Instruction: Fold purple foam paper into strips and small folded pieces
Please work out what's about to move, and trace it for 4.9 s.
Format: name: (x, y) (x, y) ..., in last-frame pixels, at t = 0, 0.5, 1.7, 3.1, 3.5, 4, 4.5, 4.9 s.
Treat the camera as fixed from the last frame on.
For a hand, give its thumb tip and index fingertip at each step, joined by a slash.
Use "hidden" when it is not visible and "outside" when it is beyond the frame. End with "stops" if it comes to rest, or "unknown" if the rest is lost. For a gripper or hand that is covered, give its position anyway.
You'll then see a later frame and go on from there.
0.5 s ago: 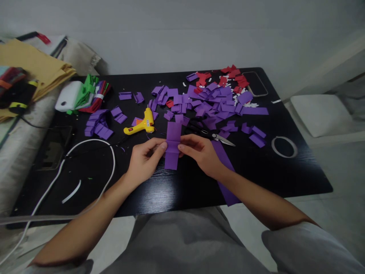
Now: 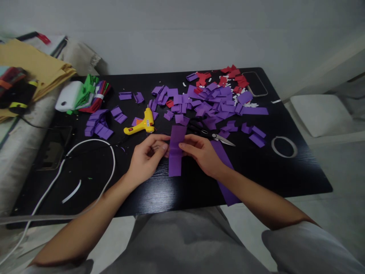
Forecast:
purple foam paper strip: (176, 150) (181, 147) (180, 136) (177, 149) (176, 150) (171, 145) stops
left hand: (168, 146)/(170, 140) (174, 154)/(172, 140) (161, 139)/(159, 134) (173, 154)/(172, 149) (173, 153)/(171, 151) (171, 149)/(169, 150) (171, 150)/(173, 149) (171, 150)/(167, 142)
right hand: (178, 145)/(177, 141) (182, 139)/(184, 137) (187, 134)/(190, 134) (179, 147)/(183, 142) (176, 152)/(181, 144) (177, 148)/(177, 142) (174, 151)/(176, 149) (176, 148)/(177, 145)

